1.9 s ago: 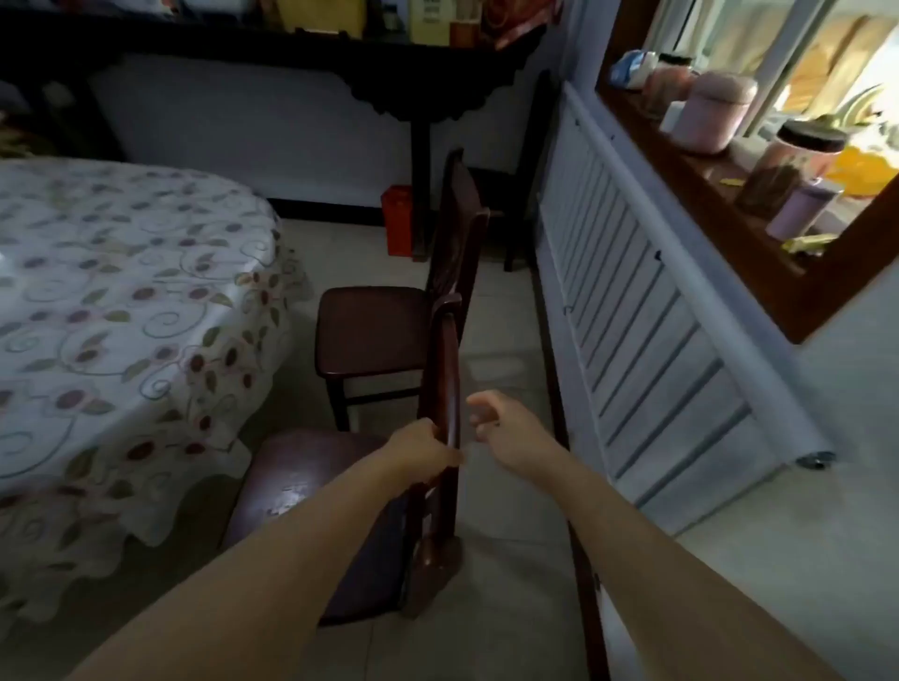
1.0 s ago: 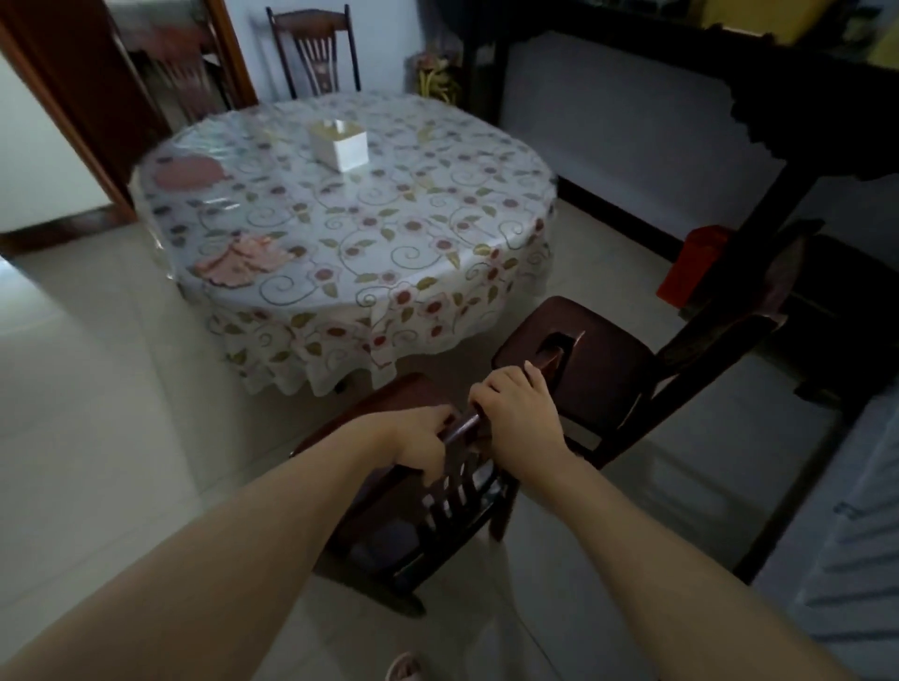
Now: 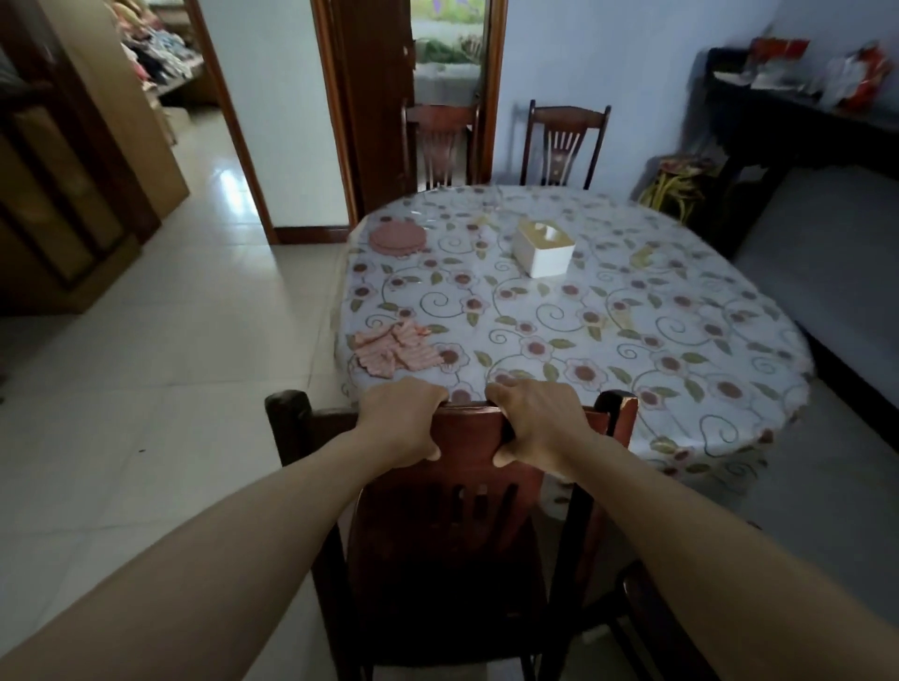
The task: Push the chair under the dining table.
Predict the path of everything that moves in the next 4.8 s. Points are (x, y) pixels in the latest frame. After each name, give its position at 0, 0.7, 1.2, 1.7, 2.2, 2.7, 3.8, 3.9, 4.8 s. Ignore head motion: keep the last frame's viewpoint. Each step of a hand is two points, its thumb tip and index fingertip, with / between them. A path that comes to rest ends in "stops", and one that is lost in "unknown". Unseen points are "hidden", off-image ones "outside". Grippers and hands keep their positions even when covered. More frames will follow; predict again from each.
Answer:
dark wooden chair: (449, 527) (477, 469) (476, 469) (483, 468) (483, 466) (501, 468) stops
dark wooden chair: (653, 625) (653, 625) (653, 625) (653, 625) (653, 625) (653, 625) outside outside outside
left hand: (443, 444)/(437, 403) (449, 449)/(458, 414) (432, 460)/(442, 419) (443, 455)/(449, 419) (475, 434)/(474, 391) (629, 496)/(640, 456) outside outside outside
right hand: (488, 456)/(488, 401) (500, 436)/(499, 409) (533, 451)/(532, 421) (540, 451)/(542, 421) (531, 451)/(540, 396) (688, 538)/(712, 477) outside outside outside

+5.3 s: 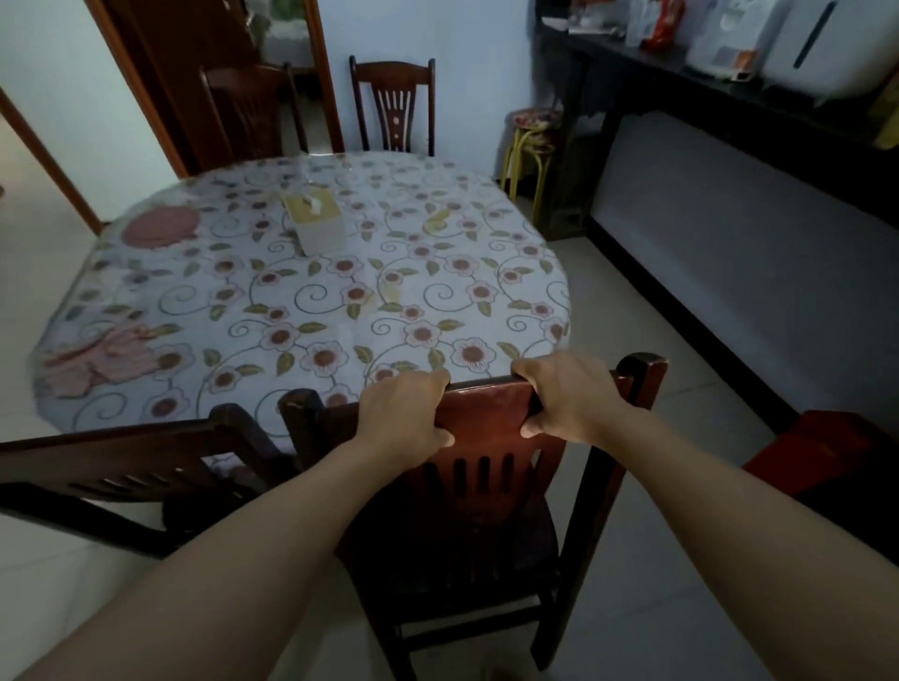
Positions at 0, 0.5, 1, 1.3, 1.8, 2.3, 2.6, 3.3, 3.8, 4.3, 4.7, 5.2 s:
dark wooden chair: (471, 498) (486, 387) (473, 391) (460, 419) (490, 438) (495, 447) (499, 450) (486, 407) (475, 413) (480, 410) (484, 413) (492, 413)
left hand: (455, 426)/(437, 390) (450, 342)/(440, 309) (426, 418)/(423, 379) (415, 451)/(414, 414) (459, 458)/(456, 427) (453, 434)/(453, 409) (460, 443)/(454, 421) (440, 394)/(439, 379) (424, 398)/(428, 382) (437, 394)/(441, 373) (438, 395)/(439, 373) (471, 383)/(451, 351)
right hand: (517, 431)/(517, 388) (502, 340)/(506, 302) (502, 396)/(494, 357) (494, 428)/(485, 392) (535, 439)/(521, 414) (550, 463)/(540, 428) (548, 444)/(546, 423) (538, 404)/(536, 376) (523, 411)/(525, 381) (534, 397)/(534, 373) (533, 402)/(537, 372) (522, 396)/(526, 346)

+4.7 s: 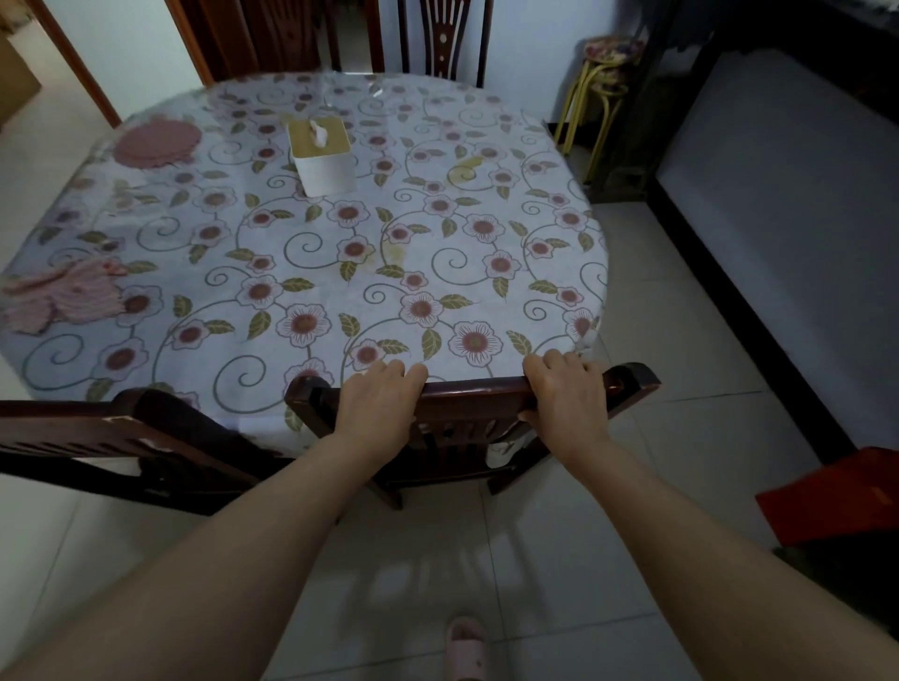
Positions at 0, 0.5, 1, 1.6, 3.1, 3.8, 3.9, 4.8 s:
dark wooden chair: (464, 433) (468, 437) (486, 439) stops
left hand: (408, 404)/(414, 377) (446, 401)/(430, 354) (598, 331)/(564, 296) (723, 205)/(691, 180) outside outside outside outside
right hand: (529, 424)/(538, 391) (510, 427)/(528, 361) (649, 354)/(664, 301) (777, 228)/(781, 186) outside outside outside outside

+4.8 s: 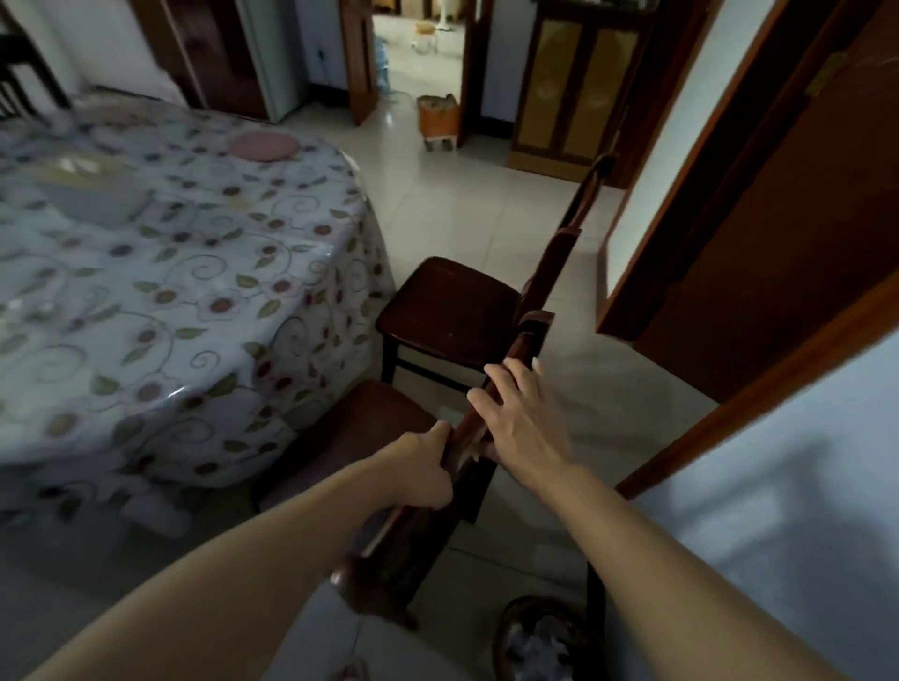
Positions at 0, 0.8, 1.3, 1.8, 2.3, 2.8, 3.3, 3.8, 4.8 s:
dark wooden chair: (414, 484) (324, 389) (276, 349) (252, 359) (257, 361) (258, 355) (271, 329) (299, 275) (299, 275)
left hand: (441, 496)/(448, 442) (268, 331)/(244, 314) (192, 281)/(161, 265) (198, 333)/(177, 319) (194, 349)/(178, 334) (203, 352)/(182, 333) (252, 292)/(219, 266) (404, 237)/(391, 218) (570, 218)/(565, 207)
right hand: (491, 452)/(482, 411) (322, 284)/(302, 269) (248, 258)/(221, 228) (273, 297)/(246, 285) (286, 282)/(262, 275) (284, 278)/(265, 271) (289, 270)/(250, 231) (458, 212)/(438, 180) (569, 205)/(565, 200)

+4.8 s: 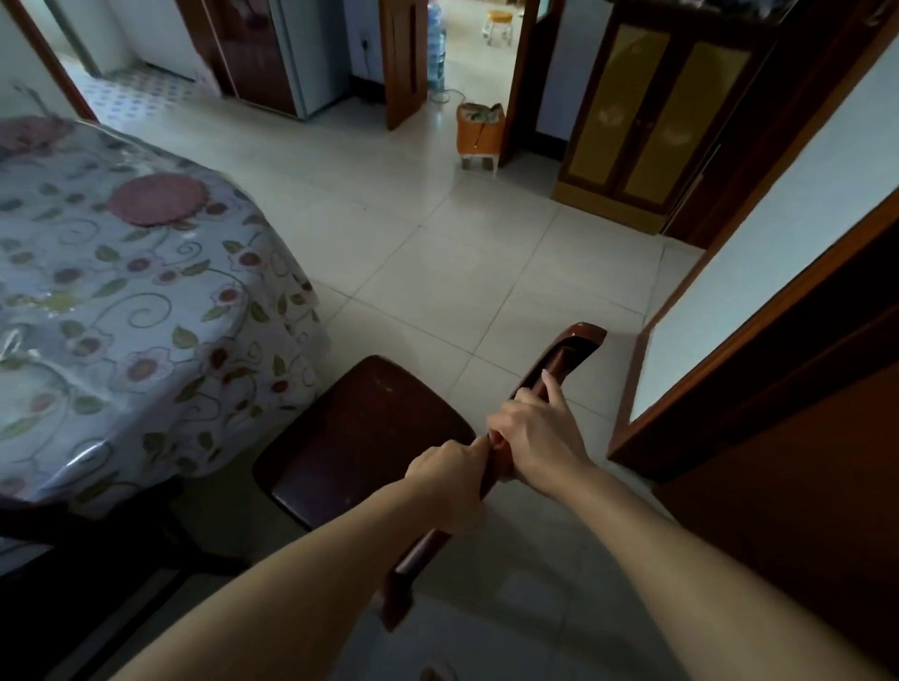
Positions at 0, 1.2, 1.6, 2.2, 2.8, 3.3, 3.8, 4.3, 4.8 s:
dark wooden chair: (428, 470) (343, 354) (300, 349) (258, 400) (255, 381) (247, 375) (246, 364) (254, 360) (254, 360)
left hand: (473, 506)/(483, 457) (262, 257)/(248, 237) (211, 259)/(181, 236) (186, 362)/(162, 338) (163, 347)/(153, 336) (153, 345)/(139, 333) (173, 316)/(129, 301) (198, 298)/(157, 286) (244, 183)/(207, 175)
right hand: (498, 446)/(494, 434) (311, 248)/(298, 205) (251, 239)/(226, 200) (253, 334)/(221, 310) (271, 289)/(241, 281) (262, 293)/(233, 279) (230, 303)/(189, 249) (255, 272)/(219, 226) (299, 177)/(272, 141)

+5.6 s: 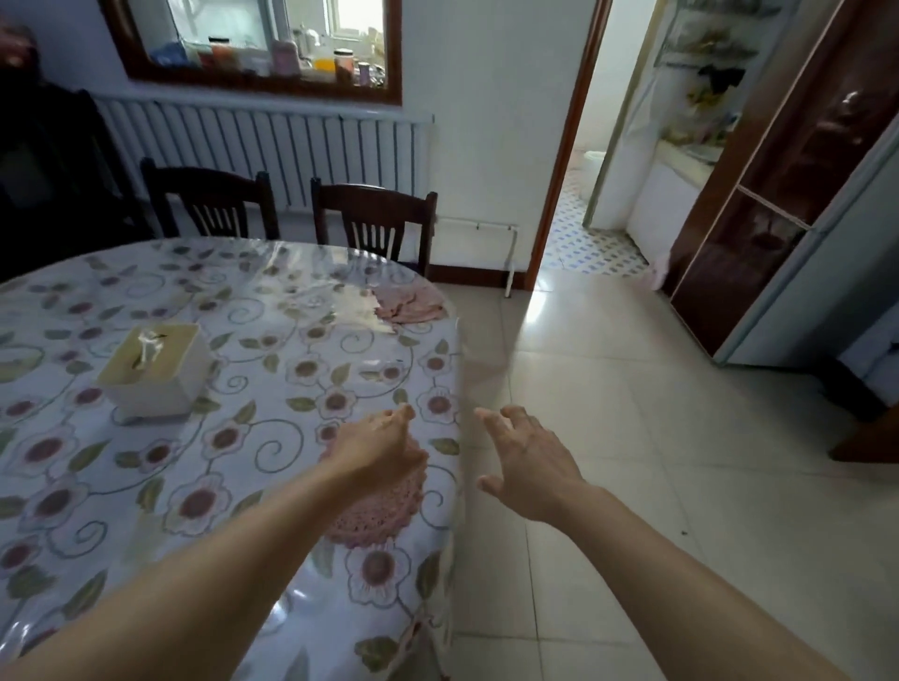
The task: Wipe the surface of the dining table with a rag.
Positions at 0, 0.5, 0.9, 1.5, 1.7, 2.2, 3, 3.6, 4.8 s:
pink striped rag: (409, 303) (409, 303) (409, 303) (408, 301) (407, 306) (376, 265) (360, 292) (298, 266) (194, 299)
left hand: (425, 447)/(409, 408) (459, 337)/(435, 324) (409, 302)/(385, 297) (393, 294)/(374, 298) (390, 293)/(372, 298) (368, 264)/(366, 261) (314, 296)/(298, 289) (266, 297)/(253, 295) (194, 329)/(176, 324)
right hand: (471, 474)/(476, 403) (491, 319)/(477, 290) (445, 297)/(431, 289) (407, 302)/(390, 301) (409, 306)/(407, 313) (380, 247)/(366, 246) (346, 298)/(335, 292) (279, 267)/(268, 261) (182, 303)/(157, 305)

